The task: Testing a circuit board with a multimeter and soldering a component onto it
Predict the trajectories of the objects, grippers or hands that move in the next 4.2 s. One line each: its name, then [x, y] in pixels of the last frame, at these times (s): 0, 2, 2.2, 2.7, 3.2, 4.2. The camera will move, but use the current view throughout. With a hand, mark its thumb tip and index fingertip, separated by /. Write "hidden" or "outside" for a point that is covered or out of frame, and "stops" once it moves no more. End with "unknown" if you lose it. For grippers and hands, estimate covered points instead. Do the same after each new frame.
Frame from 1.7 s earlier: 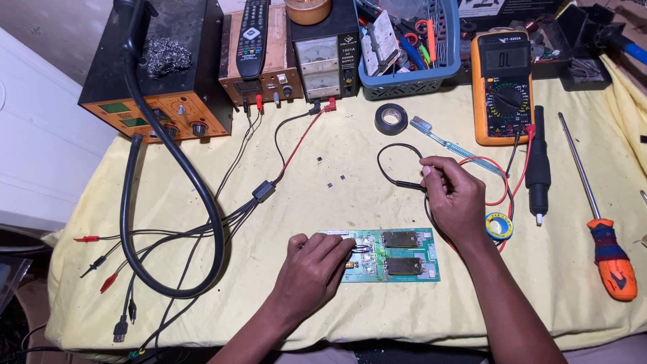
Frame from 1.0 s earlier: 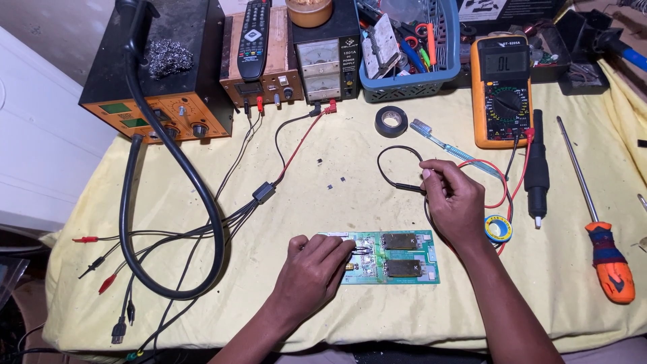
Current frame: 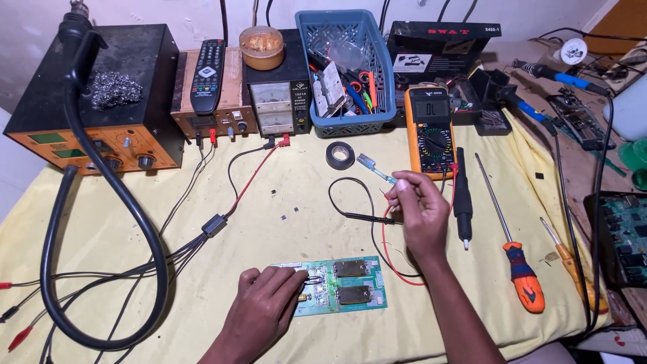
blue-handled soldering iron: [551, 74] [544, 159] [431, 284] [344, 328] [341, 324] [336, 325]
right hand: [402, 183]/[394, 177] [581, 208]/[568, 190] [459, 317]/[463, 282] [357, 358]/[351, 334] [353, 354]/[348, 332] [347, 352]/[342, 332]

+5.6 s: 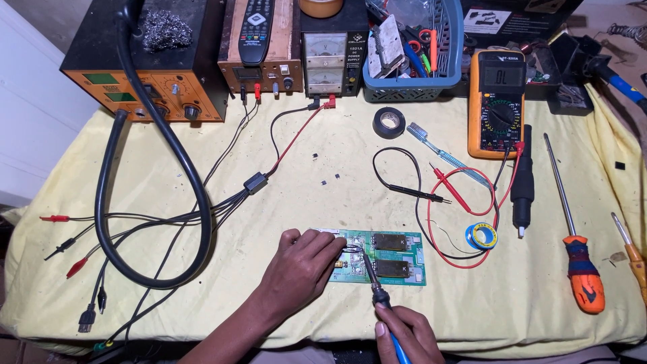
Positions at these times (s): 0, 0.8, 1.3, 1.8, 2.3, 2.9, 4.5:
blue-handled soldering iron: [382, 298] [382, 298] [382, 298] [383, 298] [383, 298] [386, 299] [445, 298]
metal tweezers: [349, 249] [348, 248] [349, 249] [349, 248] [350, 248] [349, 248] [335, 159]
left hand: [337, 254]/[343, 244] [337, 254]/[343, 244] [336, 253]/[343, 244] [336, 254]/[343, 243] [336, 255]/[343, 243] [336, 253]/[343, 243] [327, 166]/[331, 158]
right hand: [380, 327]/[377, 307] [381, 326]/[377, 307] [382, 327]/[377, 306] [382, 325]/[379, 306] [382, 325]/[379, 305] [385, 328]/[383, 308] [461, 296]/[441, 302]

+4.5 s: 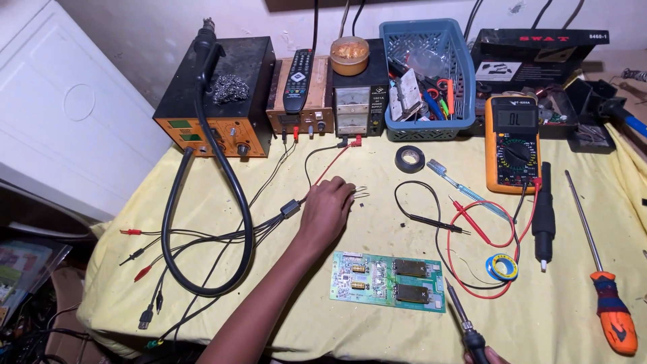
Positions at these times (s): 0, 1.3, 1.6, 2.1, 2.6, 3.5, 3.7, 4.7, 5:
blue-handled soldering iron: [472, 338] [573, 316] [568, 312] [482, 299] [472, 303] [423, 312] [419, 324] [401, 319] [401, 318]
blue solder wire spool: [501, 267] [514, 275] [483, 227] [392, 287] [399, 307] [334, 276] stops
left hand: [352, 199]/[355, 192] [505, 281]/[511, 266] [491, 245]/[479, 218] [407, 302]/[397, 284] [395, 308]/[390, 301] [359, 271]/[357, 273] [360, 269]/[354, 273] stops
right hand: [489, 336]/[468, 342] [563, 349]/[575, 326] [546, 334]/[568, 320] [440, 334]/[467, 321] [445, 328]/[464, 329] [443, 361]/[438, 311] [420, 349]/[418, 333] [402, 338]/[395, 323] [402, 337]/[394, 322]

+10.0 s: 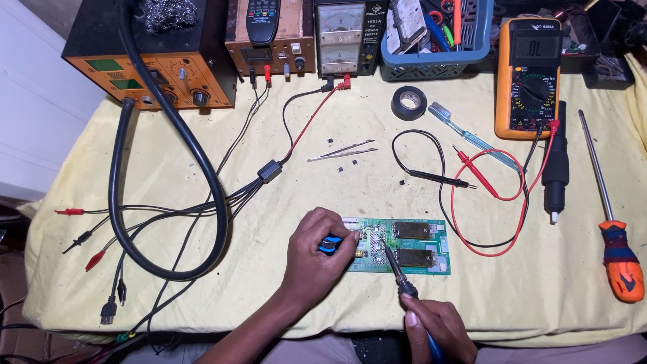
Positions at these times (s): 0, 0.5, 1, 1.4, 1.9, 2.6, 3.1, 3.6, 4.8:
blue-handled soldering iron: [408, 292] [410, 292] [419, 301] [416, 299] [412, 296] [412, 297] [413, 296] [411, 297] [434, 243]
blue solder wire spool: [330, 244] [328, 243] [341, 256] [342, 255] [342, 254] [344, 255] [339, 252] [338, 251] [300, 234]
left hand: [355, 233]/[346, 243] [355, 232]/[347, 243] [368, 249]/[356, 256] [368, 248]/[356, 254] [368, 247]/[356, 254] [370, 248]/[358, 255] [365, 244]/[354, 251] [364, 244]/[351, 252] [322, 215]/[318, 230]
right hand: [412, 314]/[401, 297] [414, 315]/[404, 298] [429, 325]/[415, 311] [424, 323]/[409, 307] [419, 319]/[405, 303] [418, 320]/[406, 303] [418, 319]/[406, 304] [416, 319]/[405, 303] [406, 282]/[418, 253]

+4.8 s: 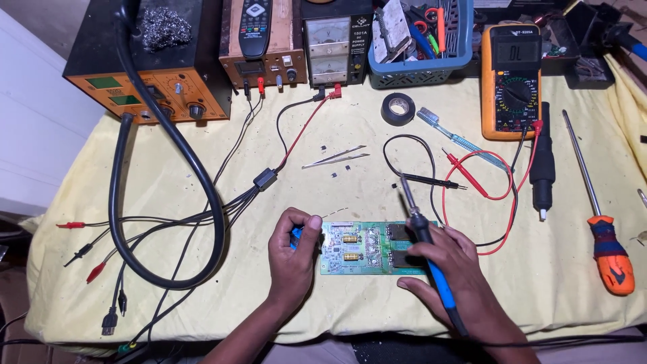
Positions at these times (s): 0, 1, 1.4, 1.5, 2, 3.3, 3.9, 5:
blue-handled soldering iron: [427, 243] [414, 181] [431, 216] [421, 240] [411, 255] [402, 250] [402, 250] [414, 257]
blue solder wire spool: [296, 238] [293, 238] [306, 233] [315, 226] [328, 221] stops
green circuit board: [380, 248] [370, 205] [373, 199] stops
left hand: [317, 219]/[314, 233] [314, 220]/[312, 233] [332, 217]/[331, 226] [342, 211]/[340, 221] [353, 207]/[349, 216] [353, 206]/[348, 217] [349, 202]/[344, 215] [351, 207]/[344, 222]
right hand: [401, 281]/[411, 253] [399, 224]/[399, 183] [424, 233]/[414, 204] [422, 249]/[413, 220] [410, 269]/[400, 245] [401, 266]/[391, 243] [401, 267]/[391, 243] [418, 273]/[405, 251]

